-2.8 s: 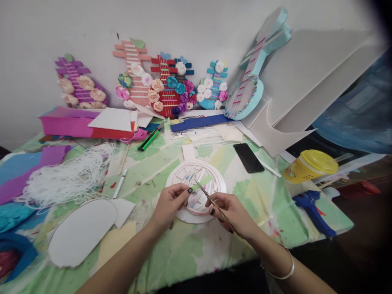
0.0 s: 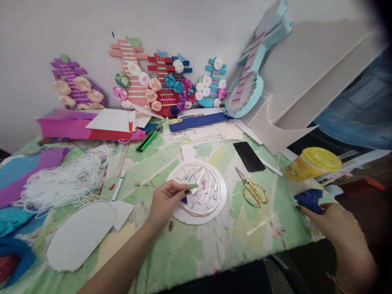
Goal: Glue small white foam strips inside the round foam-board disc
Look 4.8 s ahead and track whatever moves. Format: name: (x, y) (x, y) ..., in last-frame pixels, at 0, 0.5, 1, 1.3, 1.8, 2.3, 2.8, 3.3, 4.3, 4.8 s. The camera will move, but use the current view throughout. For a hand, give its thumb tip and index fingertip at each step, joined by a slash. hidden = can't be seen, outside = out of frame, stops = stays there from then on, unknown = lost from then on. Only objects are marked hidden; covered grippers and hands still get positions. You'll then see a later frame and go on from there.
blue hot glue gun: (311, 201) (315, 201) (325, 202) (246, 206) (233, 207) (237, 209) (248, 204) (263, 196) (215, 183) (217, 189)
small green foam piece: (192, 187) (190, 184) (193, 189) (198, 193) (198, 196) (197, 194) (195, 192) (183, 179) (184, 177) (189, 179)
left hand: (189, 190)/(185, 190) (188, 190)/(184, 189) (190, 195)/(189, 195) (190, 198)/(191, 199) (191, 200)/(192, 202) (191, 199)/(191, 198) (189, 197)/(190, 195) (182, 187)/(180, 179) (179, 182)/(182, 178) (183, 185)/(188, 181)

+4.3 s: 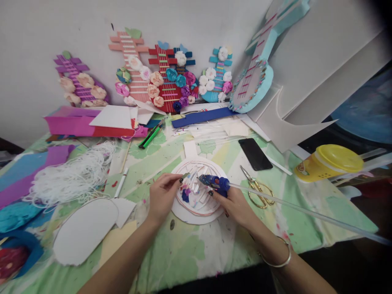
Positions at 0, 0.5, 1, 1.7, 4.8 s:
gold-handled scissors: (257, 187) (257, 187) (257, 187) (257, 187) (246, 177)
blue hot glue gun: (217, 185) (219, 190) (245, 190) (256, 195) (325, 213)
small green foam piece: (186, 176) (191, 178) (199, 182) stops
left hand: (180, 181)/(184, 177) (185, 184)/(189, 180) (194, 188)/(199, 185) (181, 181)/(188, 176) (170, 192)/(171, 195)
right hand: (214, 191)/(209, 187) (216, 199)/(211, 191) (237, 197)/(242, 212) (246, 202)/(253, 222) (252, 183)/(249, 180)

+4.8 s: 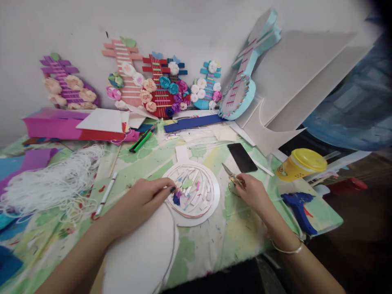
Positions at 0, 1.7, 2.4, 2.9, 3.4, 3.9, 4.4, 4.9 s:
blue hot glue gun: (300, 207) (333, 212) (237, 204) (236, 208) (249, 207) (280, 212) (292, 215) (292, 216)
small pink foam piece: hidden (194, 175) (197, 185) (198, 183) (195, 182) (198, 178) stops
left hand: (161, 193)/(162, 197) (195, 177)/(195, 177) (198, 188)/(198, 187) (198, 188)/(200, 187) (194, 186)/(194, 186) (192, 182)/(194, 185) (191, 181)/(192, 184) (195, 179)/(199, 177)
right hand: (239, 184)/(237, 182) (312, 224)/(281, 213) (241, 217)/(225, 222) (240, 221)/(229, 234) (254, 222)/(234, 228) (275, 226)/(252, 223) (287, 231)/(263, 225) (287, 232)/(262, 227)

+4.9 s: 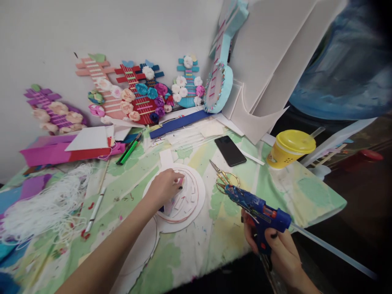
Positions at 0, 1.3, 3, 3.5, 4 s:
blue hot glue gun: (260, 212) (256, 213) (281, 193) (282, 193) (278, 193)
rounded white foam sheet: (140, 249) (140, 249) (138, 249) (108, 225) (135, 179)
left hand: (179, 182)/(184, 179) (179, 182)/(183, 186) (127, 238)/(125, 226) (91, 211)/(91, 206) (123, 186)/(121, 180)
right hand: (265, 227)/(243, 224) (266, 229)/(240, 222) (281, 199)/(298, 197) (281, 202)/(295, 196) (278, 203)/(289, 197)

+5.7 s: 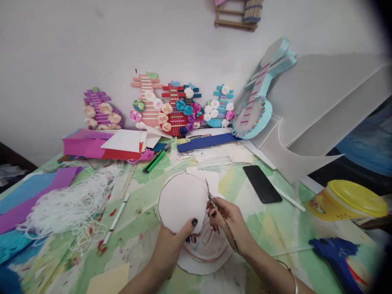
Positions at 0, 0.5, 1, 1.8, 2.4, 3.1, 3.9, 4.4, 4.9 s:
gold-handled scissors: (217, 212) (217, 213) (217, 213) (219, 214) (221, 214) (226, 219) (213, 235) (208, 260) (208, 270)
rounded white foam sheet: (183, 203) (184, 209) (184, 209) (186, 210) (188, 215) (187, 211) (159, 184) stops
small white foam offcut: hidden hidden hidden hidden hidden (218, 189) (202, 208) (190, 235) (186, 244)
left hand: (195, 219)/(191, 209) (200, 225)/(198, 219) (201, 225)/(203, 231) (202, 230)/(203, 230) (205, 235)/(206, 261) (185, 232)/(187, 240) (155, 191)/(140, 180) (164, 197)/(157, 178) (201, 246)/(198, 246)
right hand: (210, 210)/(209, 214) (205, 214)/(212, 221) (204, 211)/(210, 220) (213, 206)/(219, 222) (208, 209)/(214, 206) (233, 200)/(214, 215) (219, 221)/(198, 235) (213, 250)/(194, 278) (212, 255)/outside

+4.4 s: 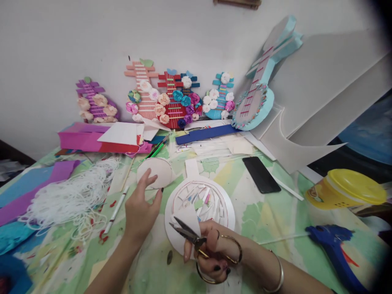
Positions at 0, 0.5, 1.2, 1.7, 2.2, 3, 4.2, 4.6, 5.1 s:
gold-handled scissors: (205, 247) (204, 256) (210, 220) (208, 220) (208, 220) (207, 221) (207, 220) (209, 215) (207, 223)
small white foam offcut: (187, 224) (183, 233) (185, 210) (189, 213) (188, 212) (183, 208) (182, 203) (182, 201) (187, 209)
left hand: (162, 189)/(154, 170) (198, 234)/(195, 234) (185, 204)/(185, 207) (190, 205)/(189, 209) (191, 203)/(188, 206) (192, 205)/(190, 214) (192, 202)/(190, 209) (188, 203)/(186, 214) (192, 213)/(187, 223)
right hand: (209, 238)/(191, 264) (208, 242)/(189, 283) (196, 230)/(206, 226) (194, 226)/(207, 232) (195, 222)/(209, 230) (199, 232)/(208, 230) (196, 220)/(211, 232) (200, 221)/(212, 224) (199, 233)/(208, 233)

